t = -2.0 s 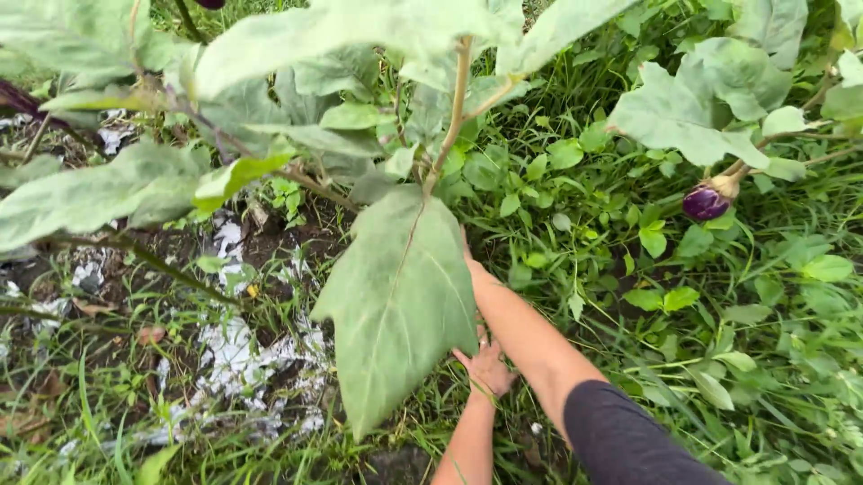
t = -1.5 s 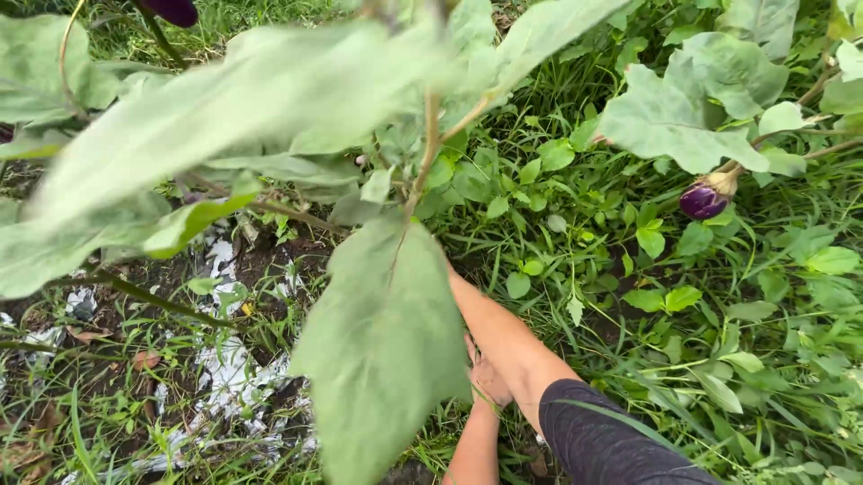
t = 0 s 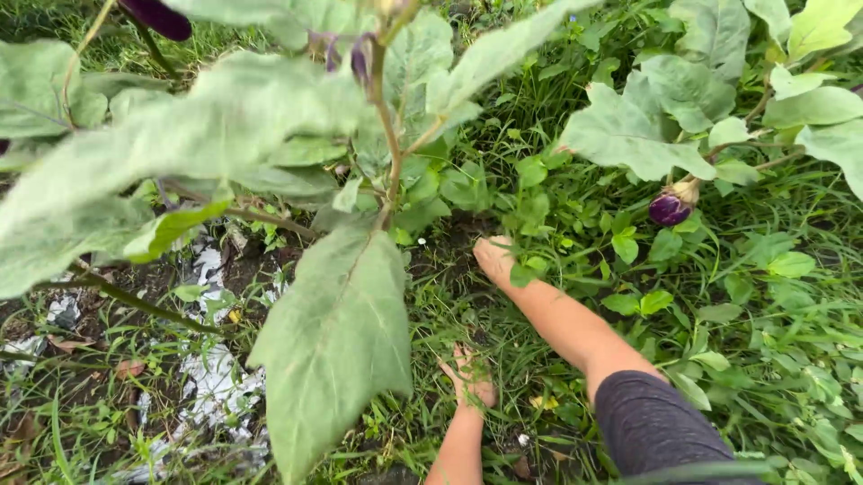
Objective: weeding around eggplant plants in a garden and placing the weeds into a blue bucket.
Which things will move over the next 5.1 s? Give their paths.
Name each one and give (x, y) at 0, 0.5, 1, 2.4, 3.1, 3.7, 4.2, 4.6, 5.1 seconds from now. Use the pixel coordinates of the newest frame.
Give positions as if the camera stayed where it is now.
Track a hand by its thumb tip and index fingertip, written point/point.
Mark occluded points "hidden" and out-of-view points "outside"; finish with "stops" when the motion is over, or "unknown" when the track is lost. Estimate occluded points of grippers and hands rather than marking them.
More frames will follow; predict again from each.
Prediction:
bunch of leafy green weeds: (519, 222) (505, 255) (516, 203) (557, 240) (560, 214) (537, 232) (540, 249) (554, 352) (557, 407)
left hand: (486, 372)/(476, 347) (486, 372)/(475, 354) (510, 385)/(497, 365) (499, 368)/(512, 342) (516, 396)/(524, 354) (521, 399)/(526, 353) (511, 392)/(526, 355) (529, 357)/(535, 329) (526, 418)/(517, 384)
right hand: (489, 251)/(492, 249) (448, 280)/(450, 279) (474, 238)/(480, 232) (513, 248)/(504, 227) (539, 239)/(541, 240) (540, 255)/(542, 249) (532, 289)/(533, 291) (563, 370)/(565, 366) (556, 346)/(550, 313)

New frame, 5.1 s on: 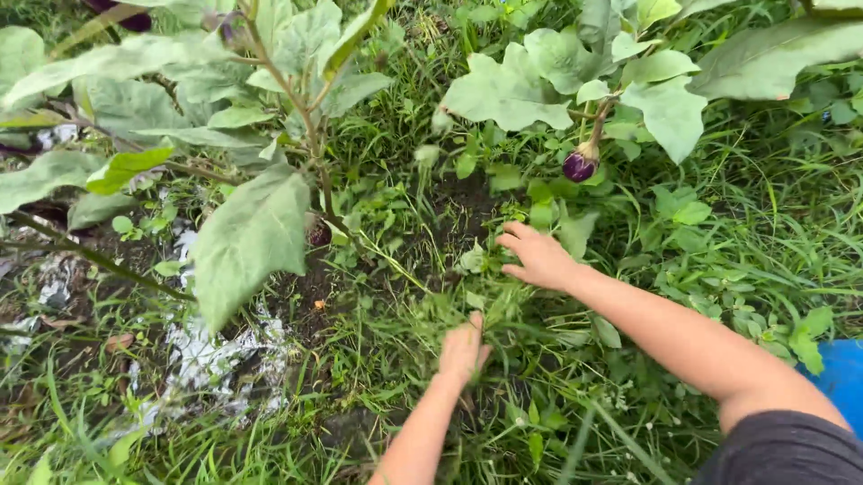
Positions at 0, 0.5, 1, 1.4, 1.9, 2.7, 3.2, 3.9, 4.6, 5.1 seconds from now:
bunch of leafy green weeds: (479, 299) (476, 314) (534, 329) (534, 329) (534, 329) (534, 329) (502, 308) (647, 275) outside (776, 306)
left hand: (481, 341)/(472, 314) (411, 347)/(420, 325) (472, 295)/(449, 232) (474, 181)/(492, 182) (477, 202)/(495, 198) (506, 327)/(470, 269) (476, 318)/(466, 300) (598, 283)/(591, 215) (601, 329)/(594, 313) (632, 296)/(611, 297)
right hand: (497, 273)/(493, 247) (482, 316)/(471, 295) (520, 286)/(522, 255) (512, 265)/(507, 220) (495, 240)/(489, 242) (510, 264)/(513, 229) (518, 347)/(506, 297) (608, 280)/(599, 253) (802, 276)/(803, 228) (698, 332)/(694, 268)

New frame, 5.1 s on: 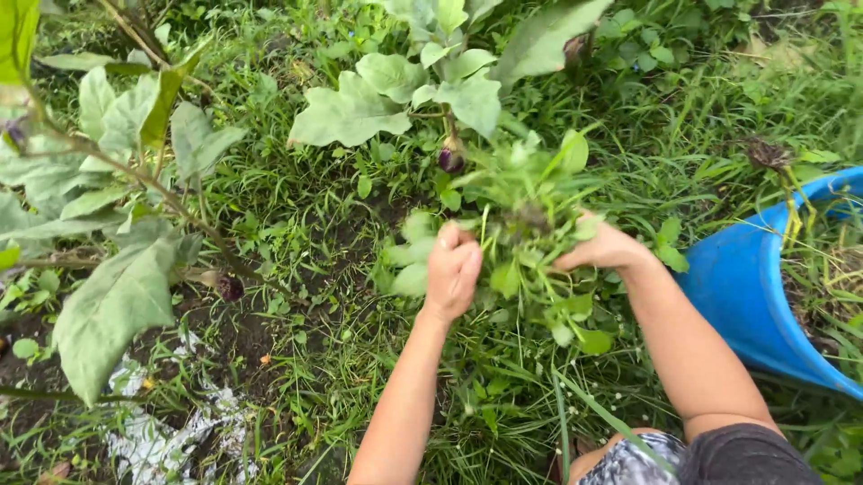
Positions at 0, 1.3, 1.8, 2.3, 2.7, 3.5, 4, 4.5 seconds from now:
bunch of leafy green weeds: (526, 229) outside (836, 295) (846, 281) (846, 281) (846, 281) (846, 281) hidden
left hand: (484, 256)/(473, 262) (695, 369)/(687, 314) (512, 315)/(549, 278) (502, 270)/(501, 263) (514, 276)/(512, 275) (377, 259)/(381, 255) (431, 353)/(427, 295) (445, 343)/(436, 302)
right hand: (552, 268)/(536, 215) (827, 322)/outside (792, 289)/(814, 271) (601, 268)/(599, 262) (605, 250)/(607, 253) (550, 264)/(545, 235) (449, 350)/(448, 306) (448, 318)/(440, 313)

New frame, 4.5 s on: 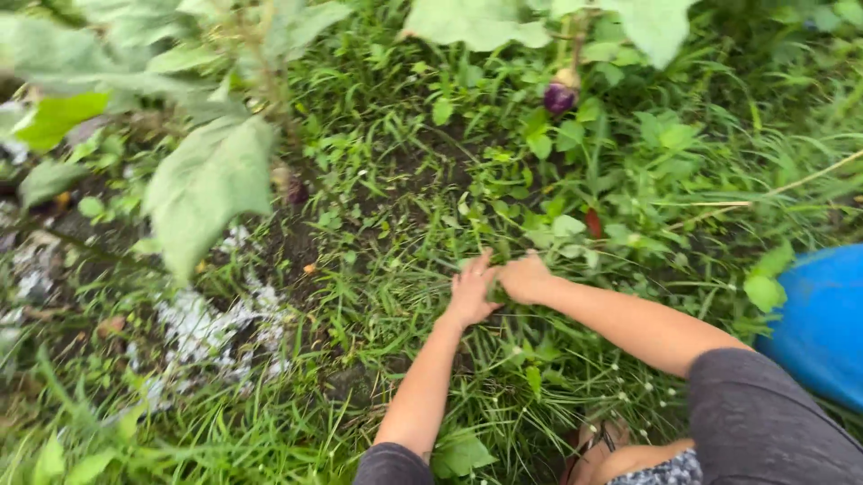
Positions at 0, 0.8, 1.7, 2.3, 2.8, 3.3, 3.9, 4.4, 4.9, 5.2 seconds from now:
clump of grass weeds: (496, 269) (421, 270) (444, 243) (449, 260) (437, 259) (437, 259) (437, 259) hidden hidden hidden
left hand: (502, 310)/(501, 267) (425, 292)/(387, 258) (397, 266)/(387, 241) (390, 288)/(360, 286) (382, 287)/(372, 292) (372, 281)/(372, 282) (368, 283)/(369, 281) (354, 272)/(335, 248) (346, 277)/(334, 258) (351, 270)/(346, 253)
right hand: (510, 286)/(502, 279) (441, 292)/(420, 254) (472, 253)/(455, 232) (492, 254)/(474, 220) (393, 272)/(379, 254) (383, 284)/(368, 269) (379, 278)/(373, 278) (362, 264)/(355, 255) (371, 269)/(371, 264) (370, 271)/(373, 269)

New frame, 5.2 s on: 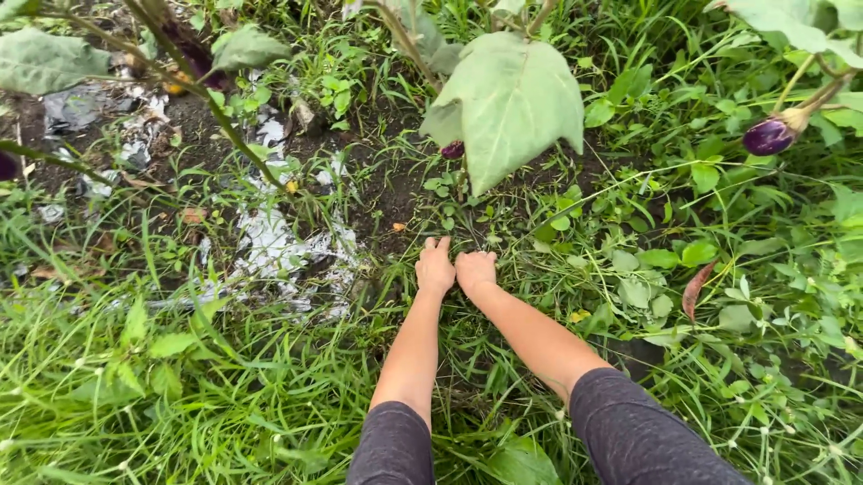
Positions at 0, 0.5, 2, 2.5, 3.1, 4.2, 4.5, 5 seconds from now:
small tuft of grass weeds: hidden hidden (441, 272) (420, 260) (425, 272) (381, 277) (423, 256) (411, 247)
left hand: (451, 259)/(449, 240) (442, 264)/(443, 257) (445, 271)/(438, 264) (408, 257)/(404, 255) (414, 273)/(404, 273) (346, 286)/(348, 268) (411, 279)/(404, 267) (409, 233)/(410, 234)
right hand: (464, 264)/(466, 263) (471, 276)/(478, 272) (456, 290)/(463, 287) (443, 286)/(442, 266) (444, 286)/(449, 254) (395, 267)/(393, 262) (434, 224)/(429, 228) (398, 270)/(401, 239)

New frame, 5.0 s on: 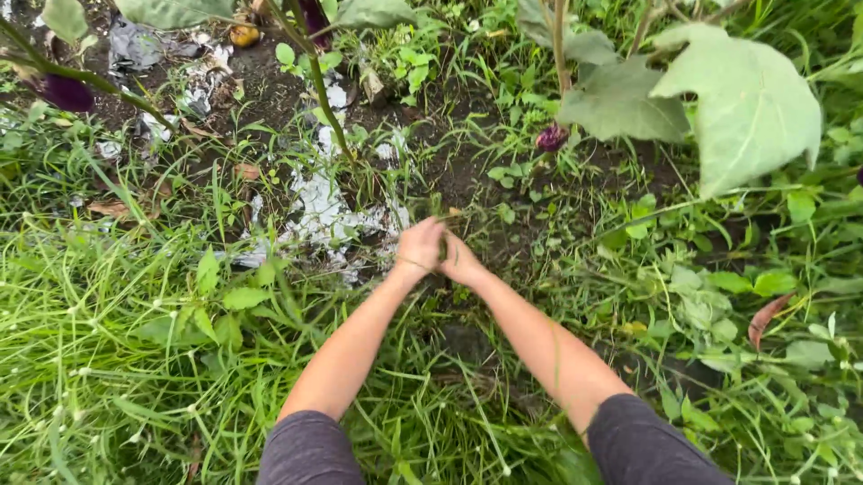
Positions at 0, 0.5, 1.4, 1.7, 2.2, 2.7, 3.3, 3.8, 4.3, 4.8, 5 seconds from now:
small tuft of grass weeds: (440, 236) (522, 204) hidden hidden hidden hidden hidden hidden hidden hidden hidden
tuft of grass blades: hidden hidden (458, 268) (463, 278) (447, 270) (447, 275) (457, 270) (448, 290) (485, 296) (482, 288) (478, 282)
left hand: (438, 221)/(439, 223) (468, 226)/(466, 218) (454, 280)/(451, 283) (467, 285)/(464, 285) (434, 265)/(426, 265) (435, 262)/(427, 263) (445, 266)/(438, 268) (443, 286)/(439, 283) (474, 299)/(472, 296) (469, 276)/(472, 279) (463, 272)/(469, 267)
right hand: (425, 257)/(430, 227) (550, 247)/(557, 233) (466, 261)/(469, 260) (475, 283)/(475, 281) (456, 258)/(465, 242) (457, 283)/(465, 281) (460, 277)/(461, 278) (466, 306)/(461, 296) (495, 309)/(488, 286) (482, 276)/(476, 284) (481, 278)/(474, 282)

